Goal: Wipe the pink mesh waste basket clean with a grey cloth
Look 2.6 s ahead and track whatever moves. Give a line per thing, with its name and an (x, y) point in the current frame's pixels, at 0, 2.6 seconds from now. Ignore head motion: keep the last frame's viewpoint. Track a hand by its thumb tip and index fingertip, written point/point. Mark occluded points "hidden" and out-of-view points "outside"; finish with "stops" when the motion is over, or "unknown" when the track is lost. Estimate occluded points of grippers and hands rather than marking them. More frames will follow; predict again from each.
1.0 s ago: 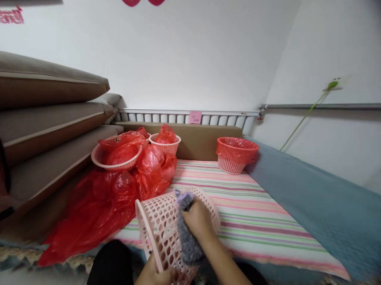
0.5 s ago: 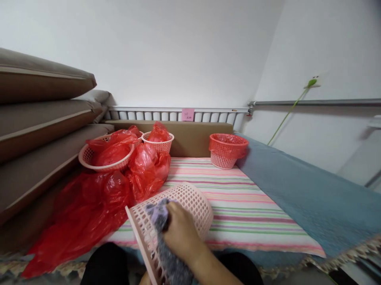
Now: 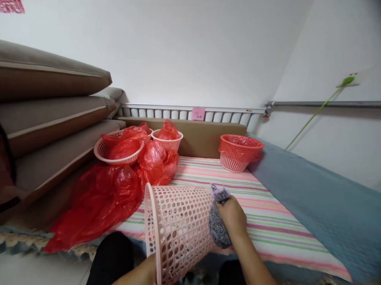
grey cloth with purple trim: (219, 218) (211, 213)
right hand: (218, 198)/(222, 199) (210, 195)/(210, 191)

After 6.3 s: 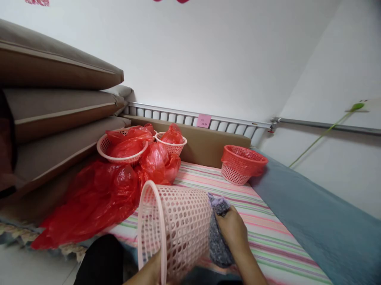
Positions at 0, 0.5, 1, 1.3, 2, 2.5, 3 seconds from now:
pink mesh waste basket: (177, 228) (178, 223) (173, 234) (165, 230) (158, 229) (160, 220) (167, 229)
grey cloth with purple trim: (219, 231) (157, 241) (211, 217) (199, 212) (196, 212) (164, 213) (190, 208)
left hand: (184, 281)/(187, 243) (171, 280)/(173, 265) (176, 284)/(181, 247) (162, 265)/(172, 222) (157, 261)/(170, 216) (154, 259)/(166, 218) (166, 264)/(173, 242)
right hand: (215, 210)/(217, 209) (160, 248)/(156, 238) (212, 203)/(212, 200) (191, 190)/(198, 185) (197, 209)/(192, 190) (169, 211)/(162, 190) (194, 206)/(188, 192)

